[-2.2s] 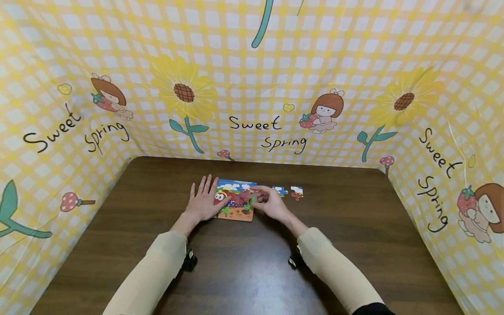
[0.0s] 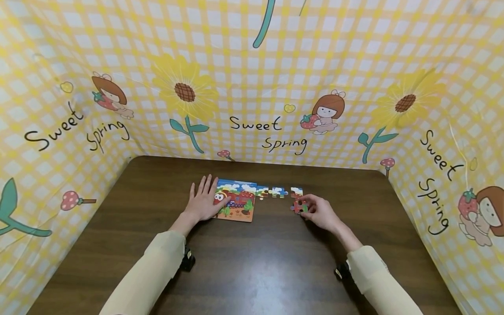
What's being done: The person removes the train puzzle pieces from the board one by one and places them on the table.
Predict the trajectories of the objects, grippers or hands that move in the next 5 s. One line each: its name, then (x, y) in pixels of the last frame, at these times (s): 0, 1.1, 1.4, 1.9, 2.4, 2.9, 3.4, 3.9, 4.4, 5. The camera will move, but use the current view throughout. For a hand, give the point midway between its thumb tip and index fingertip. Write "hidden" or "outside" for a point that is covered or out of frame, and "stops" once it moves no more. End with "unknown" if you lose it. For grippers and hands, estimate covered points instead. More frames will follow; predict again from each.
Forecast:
right hand: (291, 206) (280, 202) (266, 198) (235, 192) (228, 196) (225, 198) (223, 199) (222, 195) stops

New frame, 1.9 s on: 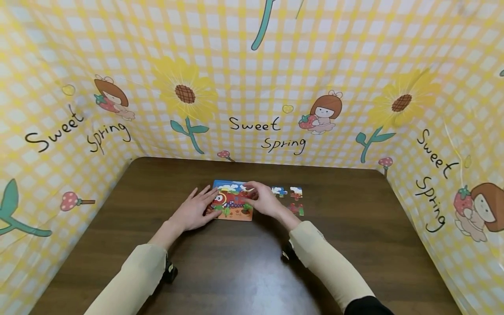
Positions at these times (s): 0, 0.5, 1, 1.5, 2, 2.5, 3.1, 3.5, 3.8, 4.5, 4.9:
red puzzle piece with blue train wheels: (232, 200) (232, 200) (232, 200) (233, 200) (233, 200) (233, 198) (232, 197) (236, 192) (245, 192) (267, 200) (277, 202)
right hand: (235, 192) (228, 195) (226, 198) (224, 199) (223, 195) (225, 193) (223, 194) (227, 188) (235, 188) (262, 193) (270, 197)

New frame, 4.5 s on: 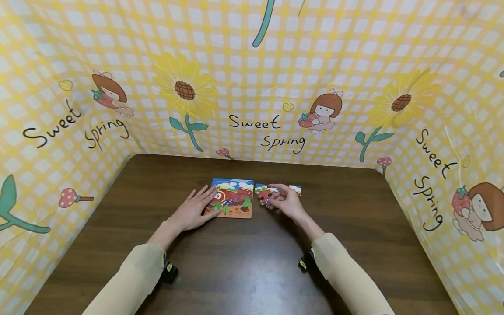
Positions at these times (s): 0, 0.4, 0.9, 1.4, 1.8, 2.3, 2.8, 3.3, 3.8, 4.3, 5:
red puzzle piece with blue train wheels: (266, 199) (276, 200) (276, 205) stops
right hand: (261, 192) (268, 196) (266, 201) (266, 203) (264, 214) (256, 202) (236, 190) (218, 190) (219, 192) stops

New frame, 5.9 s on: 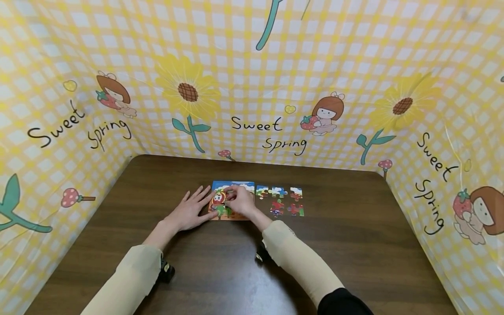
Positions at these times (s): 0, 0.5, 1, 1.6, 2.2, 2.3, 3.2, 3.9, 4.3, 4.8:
puzzle piece with train face: (219, 199) (219, 198) (228, 192) (253, 197) (261, 203) (261, 203) (261, 207) hidden hidden hidden
right hand: (217, 196) (214, 196) (224, 191) (249, 196) (255, 201) (255, 202) (257, 207) (236, 209) (231, 208) (230, 210)

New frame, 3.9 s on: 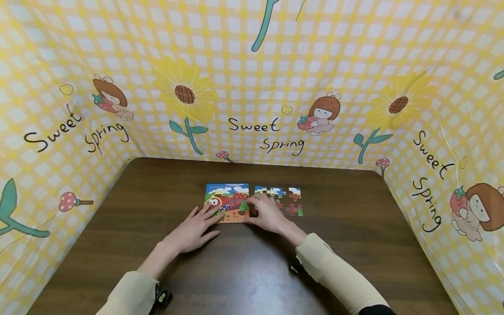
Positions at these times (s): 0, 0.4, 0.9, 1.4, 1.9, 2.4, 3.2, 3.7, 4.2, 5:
orange corner puzzle piece with cactus and rock: (241, 214) (242, 214) (243, 214) (239, 212) (239, 212) (238, 212) (244, 213) (271, 217) (291, 221) (297, 227)
right hand: (235, 210) (230, 209) (229, 211) (228, 208) (229, 209) (229, 208) (236, 207) (265, 212) (284, 217) (290, 226)

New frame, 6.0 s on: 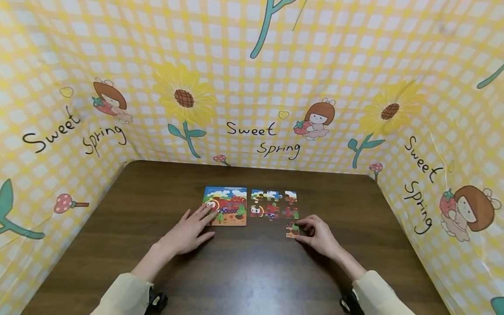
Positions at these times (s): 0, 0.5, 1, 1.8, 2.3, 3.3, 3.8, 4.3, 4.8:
orange edge puzzle piece with desert ground: (224, 220) (224, 220) (224, 220) (224, 220) (225, 221) (225, 219) (225, 216) (233, 217) (263, 221)
right hand: (287, 229) (271, 209) (231, 202) (212, 213) (213, 216) (216, 211) (218, 213) (227, 212) (252, 217)

